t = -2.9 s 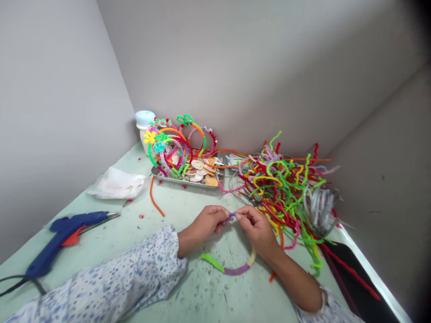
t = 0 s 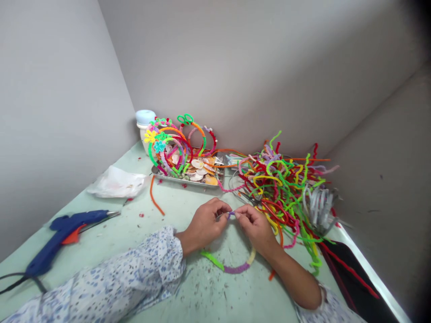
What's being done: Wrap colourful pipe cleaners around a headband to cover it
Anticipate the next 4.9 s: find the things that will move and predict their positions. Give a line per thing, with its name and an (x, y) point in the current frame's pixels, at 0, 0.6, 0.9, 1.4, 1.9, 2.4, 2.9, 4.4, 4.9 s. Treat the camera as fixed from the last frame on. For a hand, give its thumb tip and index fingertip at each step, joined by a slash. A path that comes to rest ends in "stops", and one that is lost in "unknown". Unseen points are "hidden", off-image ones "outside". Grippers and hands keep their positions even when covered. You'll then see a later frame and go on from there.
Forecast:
purple pipe cleaner: (229, 215) (225, 226) (224, 227) (220, 220) (220, 220) (218, 208) (217, 206) (221, 204) (221, 202)
left hand: (227, 215)/(233, 214) (227, 215)/(229, 215) (228, 215)/(228, 216) (234, 215)/(229, 220) (234, 215)/(229, 219) (232, 216)/(228, 220) (232, 213)/(230, 219) (231, 211)/(225, 221) (231, 209)/(225, 220)

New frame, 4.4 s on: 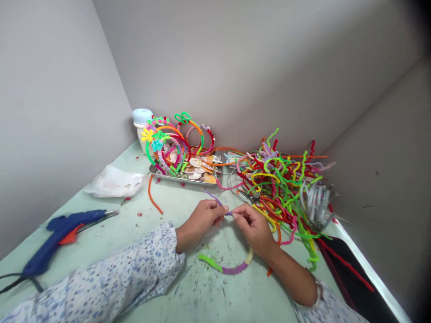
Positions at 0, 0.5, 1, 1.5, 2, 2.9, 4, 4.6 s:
headband partly wrapped in green, purple and cream: (246, 264) (246, 263) (247, 261) (246, 261) (246, 261) (246, 262) (248, 231) (245, 223)
purple pipe cleaner: (219, 202) (219, 200) (220, 198) (220, 200) (229, 210) (230, 211) (220, 193) (217, 189)
left hand: (229, 208)/(224, 218) (229, 206)/(224, 217) (227, 208)/(224, 210) (225, 212)/(230, 209) (226, 212)/(232, 210) (226, 211)/(230, 213) (214, 195)/(216, 197) (211, 192)/(212, 194)
right hand: (236, 215)/(234, 217) (235, 214)/(234, 217) (235, 211)/(235, 214) (235, 211)/(234, 213) (236, 211)/(234, 214) (236, 211)/(235, 214) (250, 202)/(237, 206) (247, 203)/(238, 210)

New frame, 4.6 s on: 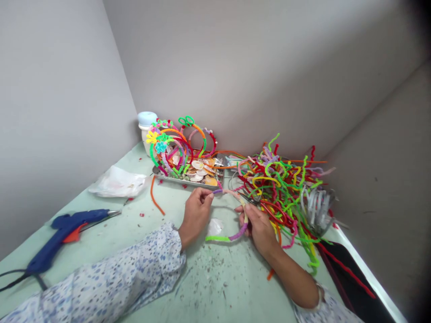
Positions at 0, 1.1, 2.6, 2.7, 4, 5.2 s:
headband partly wrapped in green, purple and cream: (245, 225) (247, 226) (247, 233) (247, 232) (247, 232) (247, 247)
purple pipe cleaner: (218, 191) (219, 191) (218, 207) (218, 206) (218, 198) (222, 202)
left hand: (212, 194)/(213, 196) (212, 194)/(214, 196) (219, 198)/(217, 205) (219, 198)/(217, 203) (219, 199)/(218, 198) (225, 205)/(224, 207)
right hand: (247, 206)/(238, 213) (247, 205)/(239, 214) (246, 204)/(239, 201) (245, 204)/(238, 200) (245, 206)/(238, 201) (242, 206)/(234, 203)

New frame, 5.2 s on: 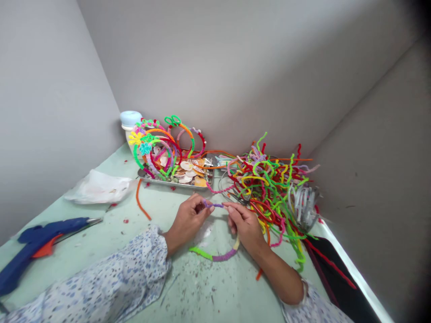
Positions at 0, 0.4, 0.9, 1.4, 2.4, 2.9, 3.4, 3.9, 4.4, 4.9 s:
headband partly wrapped in green, purple and cream: (235, 249) (235, 250) (234, 254) (233, 256) stops

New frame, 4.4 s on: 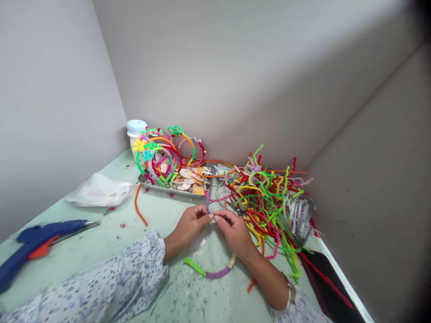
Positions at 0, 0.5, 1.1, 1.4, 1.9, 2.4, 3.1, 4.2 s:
purple pipe cleaner: (208, 205) (210, 205) (210, 205) (210, 205) (210, 206) (210, 204) (210, 204) (215, 216)
left hand: (214, 215)/(209, 222) (214, 215)/(209, 222) (214, 215)/(209, 222) (214, 215)/(209, 222) (214, 216)/(209, 222) (213, 213)/(207, 223) (212, 219)/(216, 217) (211, 219)/(215, 220)

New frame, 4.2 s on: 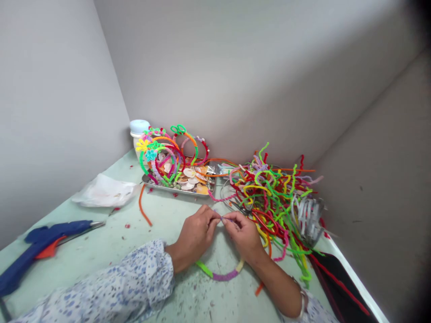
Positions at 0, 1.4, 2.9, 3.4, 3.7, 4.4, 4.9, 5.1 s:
purple pipe cleaner: (221, 217) (221, 218) (221, 214) (221, 217) (222, 218) (224, 229) stops
left hand: (217, 220)/(221, 221) (217, 219)/(220, 220) (217, 219)/(222, 219) (216, 217)/(221, 220) (218, 215)/(221, 220) (220, 220)/(216, 227) stops

